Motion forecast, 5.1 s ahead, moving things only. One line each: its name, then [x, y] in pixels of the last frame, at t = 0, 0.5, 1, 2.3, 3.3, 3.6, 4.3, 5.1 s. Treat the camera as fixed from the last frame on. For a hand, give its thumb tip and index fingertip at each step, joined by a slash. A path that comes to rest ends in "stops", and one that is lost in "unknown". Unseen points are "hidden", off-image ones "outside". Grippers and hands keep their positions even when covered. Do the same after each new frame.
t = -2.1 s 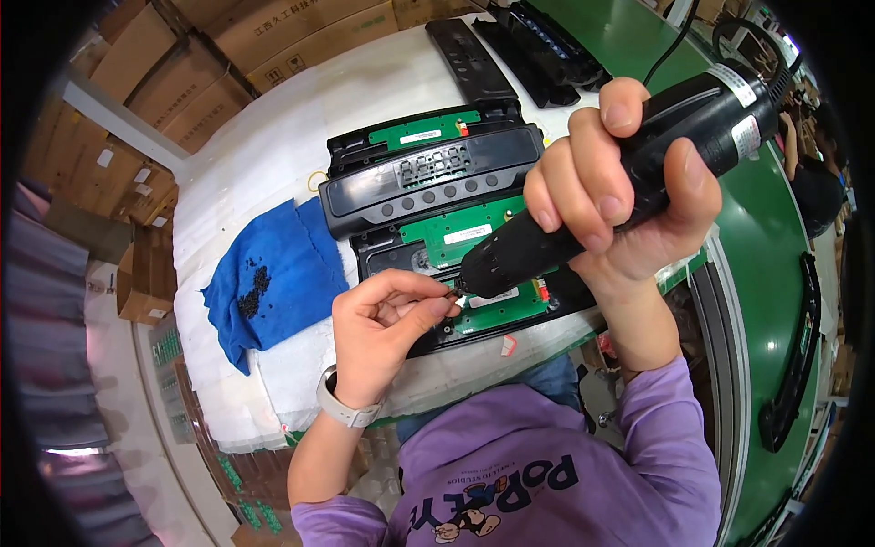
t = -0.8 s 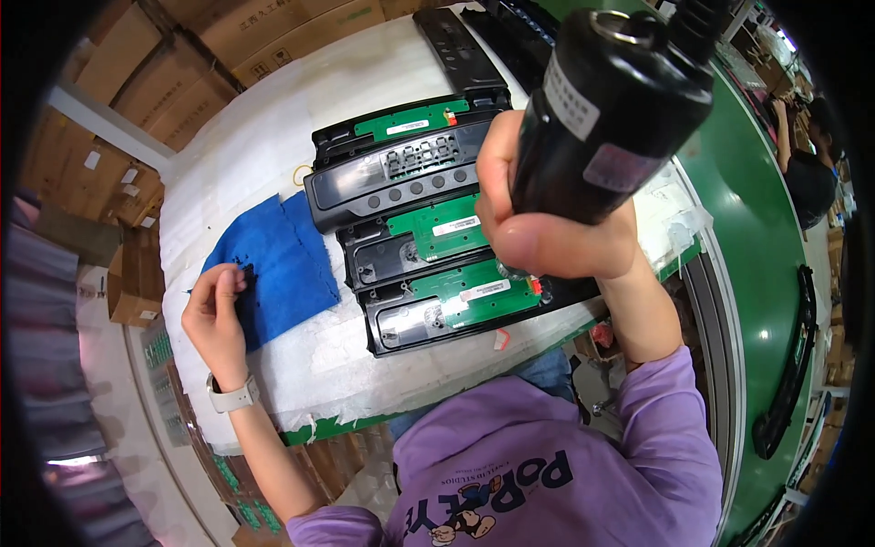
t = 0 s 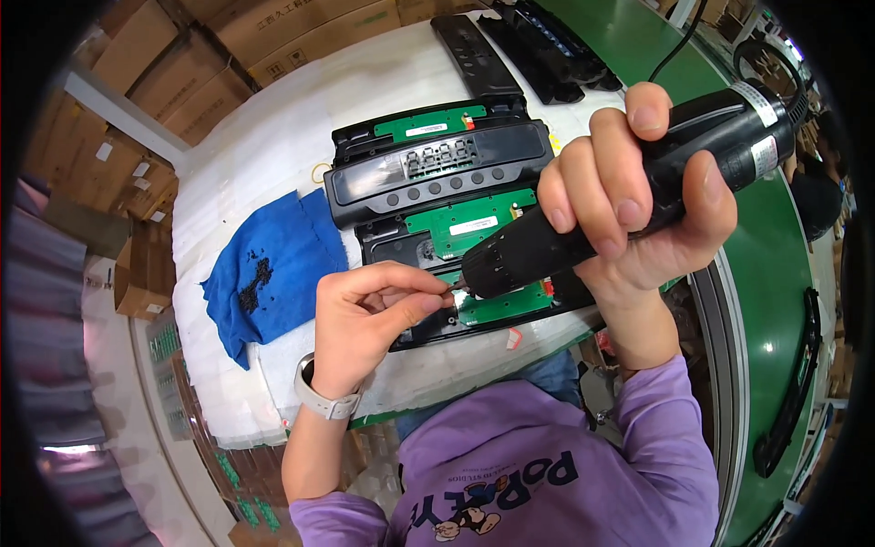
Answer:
black electric screwdriver: [636, 189] [591, 187] [571, 194] [600, 210] [578, 182] [507, 144] [385, 152] [531, 196]
left hand: [434, 300]/[438, 285] [419, 307]/[417, 275] [266, 284]/[256, 273] [289, 266]/[293, 261] [423, 303]/[418, 290] [391, 289]/[393, 280] [402, 294]/[404, 287] [403, 306]/[411, 292]
right hand: [723, 173]/[648, 110] [667, 145]/[574, 109] [479, 286]/[470, 222] [537, 336]/[475, 246] [631, 119]/[574, 96] [442, 154]/[424, 141] [326, 256]/[352, 240] [657, 125]/[547, 95]

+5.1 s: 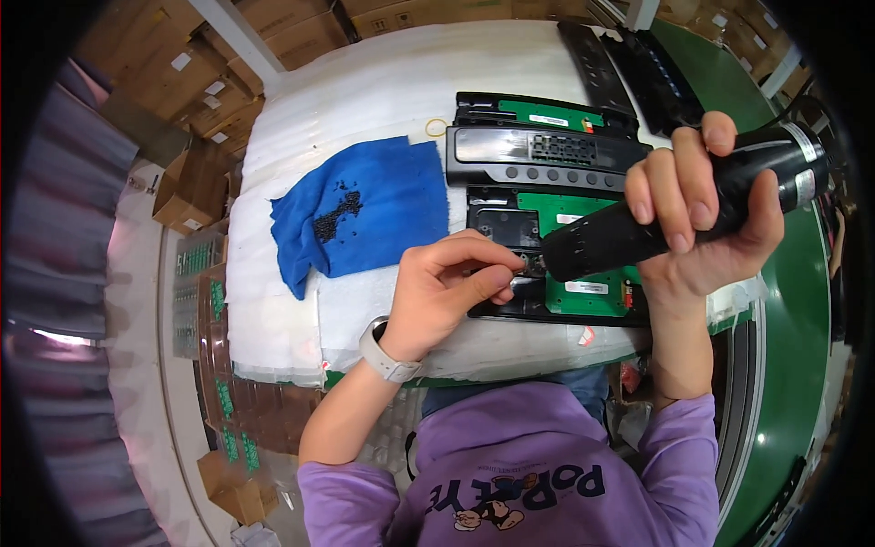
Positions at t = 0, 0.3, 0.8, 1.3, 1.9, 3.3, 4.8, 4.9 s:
black electric screwdriver: [684, 202] [684, 202] [755, 222] [740, 246] [759, 229] [778, 267] [737, 243] [735, 243]
left hand: [504, 274]/[516, 262] [509, 285]/[516, 270] [392, 222]/[374, 188] [336, 206]/[326, 210] [368, 203]/[370, 203] [525, 262]/[532, 258] [532, 299]/[537, 287] [532, 300]/[536, 288]
right hand: [776, 183]/[717, 133] [763, 177]/[705, 133] [738, 257]/[680, 189] [666, 322]/[653, 257] [747, 306]/[690, 233] [757, 303]/[727, 231] [786, 254]/[744, 197] [780, 248]/[739, 195]

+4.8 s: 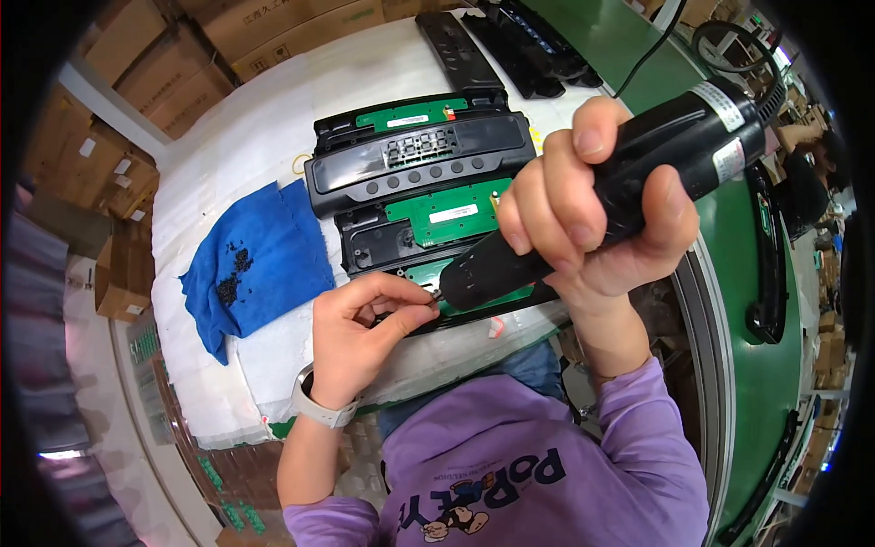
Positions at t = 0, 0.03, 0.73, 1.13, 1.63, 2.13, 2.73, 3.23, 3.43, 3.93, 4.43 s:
black electric screwdriver: [608, 191] [606, 191] [611, 206] [610, 204] [644, 165] [673, 140] [649, 123] [583, 127] [577, 158] [563, 190] [565, 186]
black panel with green circuit board: [472, 294] [472, 294] [472, 294] [472, 294] [472, 294] [489, 278] [486, 281] [471, 288] stops
left hand: [423, 309]/[425, 295] [422, 310]/[424, 297] [403, 284]/[407, 281] [412, 292]/[414, 293] [455, 335]/[424, 279] [457, 330]/[450, 283] [450, 331]/[450, 283] [361, 439]/[352, 426] [351, 446]/[349, 443] [366, 393]/[369, 386] [377, 383]/[382, 373]
right hand: [688, 181]/[600, 133] [677, 177]/[594, 133] [680, 167]/[629, 133] [667, 168]/[611, 134] [661, 126]/[611, 120] [647, 130]/[605, 114] [576, 155]/[575, 149] [577, 154]/[587, 137] [558, 162]/[567, 147] [540, 191]/[540, 147] [542, 191]/[540, 151]

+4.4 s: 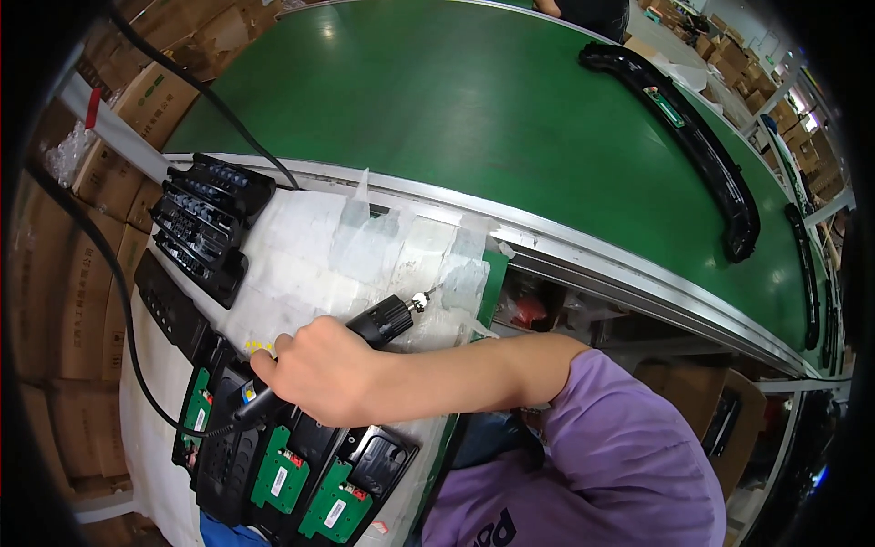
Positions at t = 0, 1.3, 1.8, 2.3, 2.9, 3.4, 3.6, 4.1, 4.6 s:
black electric screwdriver: [328, 353] [300, 354] stops
black panel with green circuit board: [344, 503] [344, 503] [290, 464] [312, 440] [312, 440] [312, 440] [312, 440] [312, 440] [280, 474]
black panel with green circuit board: [283, 475] [283, 475] hidden hidden hidden hidden hidden hidden [247, 526]
black panel with buttons and display: [232, 449] [232, 449] [232, 449] [232, 449] [232, 449] [206, 471] [207, 463] [164, 494] [272, 530]
black panel with green circuit board: [197, 408] [197, 408] [197, 408] [205, 411] [210, 431] [235, 467] [242, 461] [205, 502] [310, 535]
left hand: [398, 521]/[394, 514] outside outside [351, 519]/[359, 469] [349, 527]/[347, 478] [348, 520]/[345, 474] [349, 522]/[347, 475] [347, 517]/[344, 475] [359, 515]/[353, 478]
right hand: [312, 389]/[278, 355] [380, 511]/[314, 504] [274, 454]/[250, 460] [225, 431]/[198, 383] [244, 420]/[204, 395] [251, 452]/[213, 423] [264, 458]/[224, 406] [240, 488]/[212, 438] [344, 524]/[266, 484]

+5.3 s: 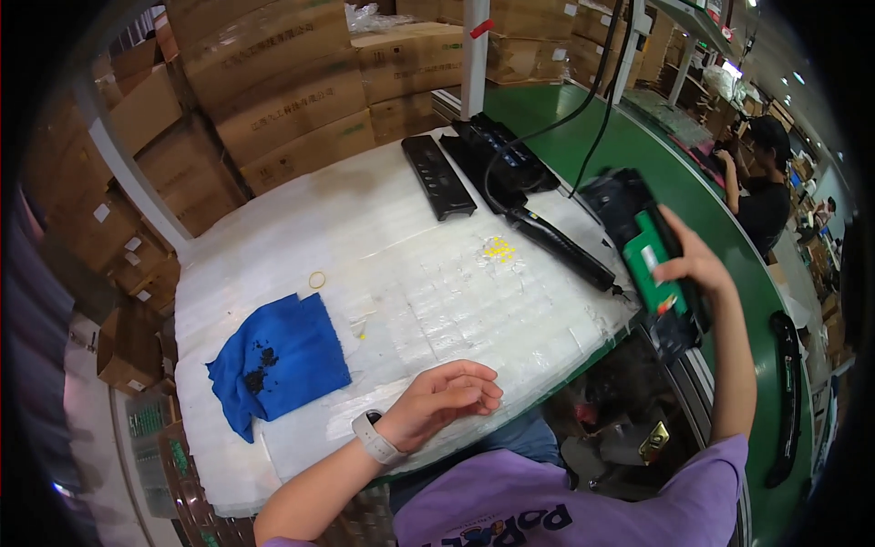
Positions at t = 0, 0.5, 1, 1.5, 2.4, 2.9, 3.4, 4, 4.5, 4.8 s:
black panel with green circuit board: [673, 253] [754, 316] stops
black panel with green circuit board: [649, 271] [733, 313] stops
black plastic panel shell: [487, 167] [487, 167] [493, 165] [496, 164] [605, 273] [510, 375] [477, 403] [471, 403] [480, 398] [472, 400]
black plastic panel shell: [506, 157] [506, 157] [502, 150] [506, 155] [621, 258] [480, 343] [448, 344] [451, 362] [447, 355] [447, 355]
black plastic panel shell: [522, 150] [522, 150] [515, 137] [528, 147] [642, 240] [479, 308] [451, 297] [431, 305] stops
left hand: [477, 389]/[494, 376] [487, 388]/[502, 385] [468, 408]/[479, 396] [463, 403]/[472, 393] [474, 412]/[479, 387] [437, 392]/[458, 346] [413, 432]/[417, 393] [449, 457]/[421, 397] [438, 435]/[412, 386] [444, 435]/[418, 385]
right hand: [661, 280]/[655, 206] [671, 240]/[672, 220] [520, 167]/[534, 155] [529, 159]/[536, 156] [664, 300]/[672, 293] [556, 339]/[551, 320] [475, 296]/[475, 286] [463, 324]/[450, 317] [427, 285]/[405, 280] [446, 194]/[456, 162]

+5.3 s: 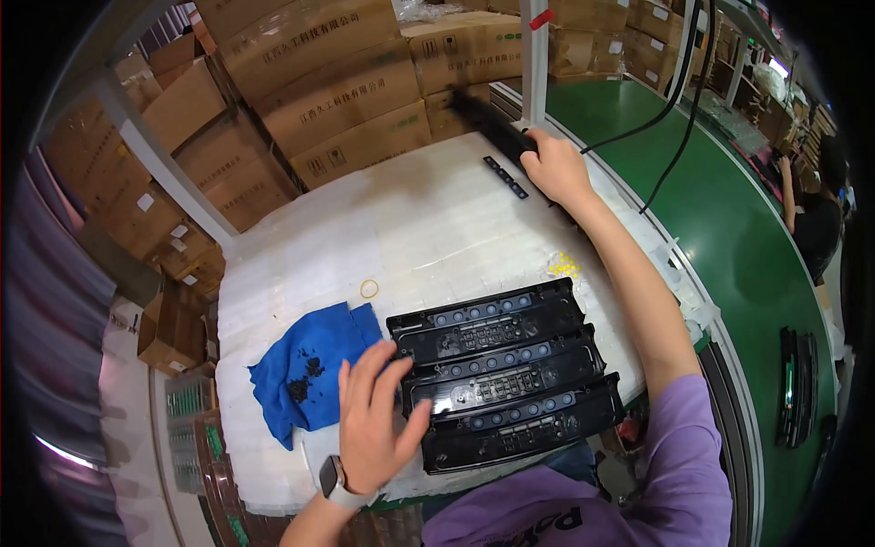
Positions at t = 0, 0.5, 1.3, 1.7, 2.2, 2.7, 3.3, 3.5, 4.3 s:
black panel shell with button holes: [513, 139] [479, 278] [458, 284] stops
black button strip: [505, 176] [488, 166] [426, 236] [453, 273] [461, 270] [435, 282] stops
clear plastic tray: [232, 499] [232, 499] [232, 499] [232, 499] [232, 499] [232, 499] [273, 506] [284, 516] [291, 517]
left hand: [424, 406]/[407, 366] [427, 307]/[423, 289] [408, 228]/[413, 224] [432, 278]/[430, 274] [439, 277]/[435, 275] [326, 263]/[324, 253] outside outside outside
right hand: [531, 154]/[536, 150] [493, 195]/[487, 191] [451, 239]/[436, 236] [490, 265]/[481, 259] [493, 253]/[486, 244] [491, 255]/[473, 255] [465, 335]/[437, 330] [417, 426]/[391, 424] outside

